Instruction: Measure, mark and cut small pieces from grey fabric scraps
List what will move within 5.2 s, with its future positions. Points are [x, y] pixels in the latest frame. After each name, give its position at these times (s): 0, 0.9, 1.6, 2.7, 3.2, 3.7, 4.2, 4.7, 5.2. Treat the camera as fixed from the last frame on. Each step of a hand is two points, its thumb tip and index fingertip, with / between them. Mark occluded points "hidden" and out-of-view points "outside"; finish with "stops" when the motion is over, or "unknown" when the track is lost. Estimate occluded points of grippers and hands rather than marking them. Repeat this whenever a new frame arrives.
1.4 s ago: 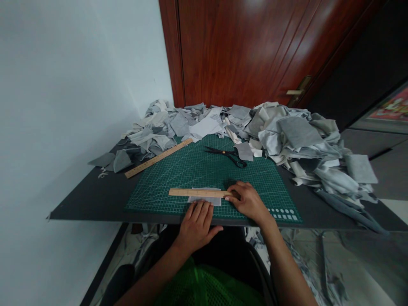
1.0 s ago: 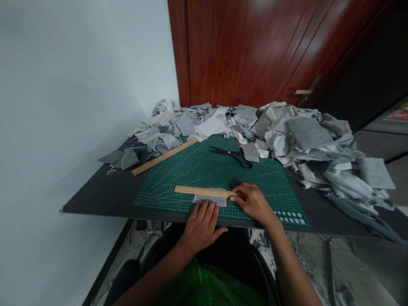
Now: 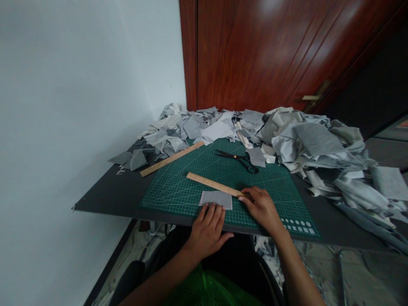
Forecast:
short wooden ruler: [221, 187] [229, 181] [230, 189] [234, 189] [222, 197] stops
left hand: [234, 234]/[225, 209] [233, 231]/[225, 209] [233, 231]/[226, 208] [233, 230]/[226, 208] [233, 233]/[226, 209] [233, 233]/[226, 210] [237, 220]/[226, 213] [233, 221]/[227, 211] [235, 223]/[229, 207]
right hand: [240, 197]/[240, 195] [248, 193]/[248, 192] [243, 197]/[244, 190] [247, 193]/[245, 192] [235, 200]/[233, 201] [231, 201]/[225, 195] [231, 198]/[227, 202] stops

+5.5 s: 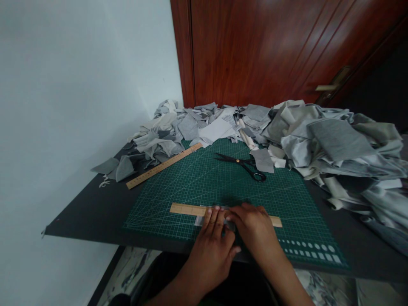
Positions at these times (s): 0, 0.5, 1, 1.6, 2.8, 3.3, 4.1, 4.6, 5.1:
left hand: [240, 249]/[233, 227] [239, 250]/[234, 228] [238, 247]/[232, 229] [239, 247]/[234, 225] [241, 257]/[229, 231] [243, 267]/[235, 240] [244, 263]/[232, 233] [248, 263]/[230, 230] [249, 263]/[227, 219]
right hand: [233, 214]/[231, 218] [233, 214]/[230, 218] [243, 216]/[239, 215] [233, 216]/[226, 209] stops

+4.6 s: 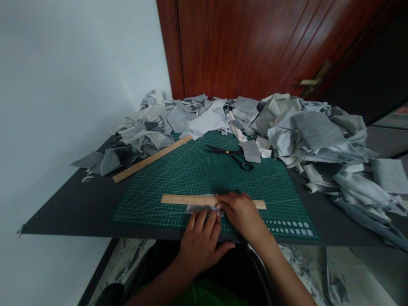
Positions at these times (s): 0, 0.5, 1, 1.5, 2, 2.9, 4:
left hand: [235, 243]/[219, 217] [236, 244]/[216, 207] [236, 249]/[215, 207] [229, 242]/[215, 206] [230, 241]/[214, 207] [229, 237]/[214, 207] [230, 237]/[214, 206]
right hand: [221, 203]/[215, 198] [221, 203]/[215, 199] [221, 203]/[214, 200] [221, 203]/[214, 199] [233, 205]/[228, 198] [241, 207]/[242, 205] [255, 211]/[252, 203]

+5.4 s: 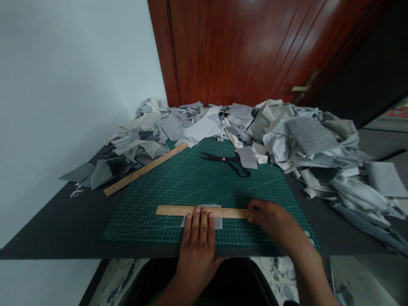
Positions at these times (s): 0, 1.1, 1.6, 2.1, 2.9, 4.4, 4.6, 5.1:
pink tailor's chalk: hidden [232, 217] hidden hidden [186, 210] hidden hidden [232, 211]
left hand: [228, 251]/[212, 213] [227, 252]/[214, 216] [224, 251]/[214, 215] [221, 240]/[214, 214] [227, 255]/[214, 216] [228, 254]/[215, 215] [228, 254]/[215, 214] [228, 254]/[224, 217]
right hand: [253, 217]/[249, 213] [230, 223]/[221, 203] unknown

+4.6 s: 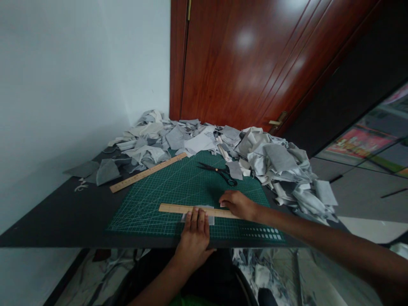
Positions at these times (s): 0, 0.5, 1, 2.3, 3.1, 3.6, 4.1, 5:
short wooden ruler: [203, 212] [206, 207] [238, 171] [245, 177] stops
small grey fabric rectangle: [199, 215] [200, 214] [202, 212] [204, 216] [205, 222] stops
black scissors: [219, 171] [219, 171] [219, 171] [234, 184] hidden hidden [228, 281] [226, 281]
left hand: [217, 250]/[208, 215] [217, 249]/[216, 216] [223, 255]/[214, 225] [200, 226]/[209, 215] [204, 228]/[209, 227] [205, 229]/[209, 228] [205, 232]/[209, 228] [206, 233]/[208, 226]
right hand: [223, 203]/[219, 207] [224, 214]/[223, 212] [249, 183]/[246, 180] [231, 181]/[231, 189] unknown

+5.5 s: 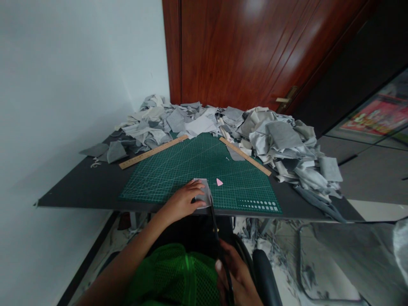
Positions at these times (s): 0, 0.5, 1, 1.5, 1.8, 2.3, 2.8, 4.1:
black scissors: [217, 237] [218, 237] [219, 237] [219, 236] [218, 237] [219, 237] [221, 236] [217, 225]
left hand: [204, 203]/[206, 198] [204, 204]/[206, 199] [205, 204]/[206, 200] [205, 206]/[205, 200] [205, 206]/[205, 199] [205, 205]/[205, 200] [202, 197]/[205, 190] [201, 196]/[205, 191]
right hand: [217, 260]/[213, 242] [218, 261]/[215, 244] [221, 259]/[218, 244] [220, 257]/[217, 242] [219, 259]/[217, 243] [218, 259]/[215, 243] [224, 254]/[220, 242] [215, 243]/[215, 230]

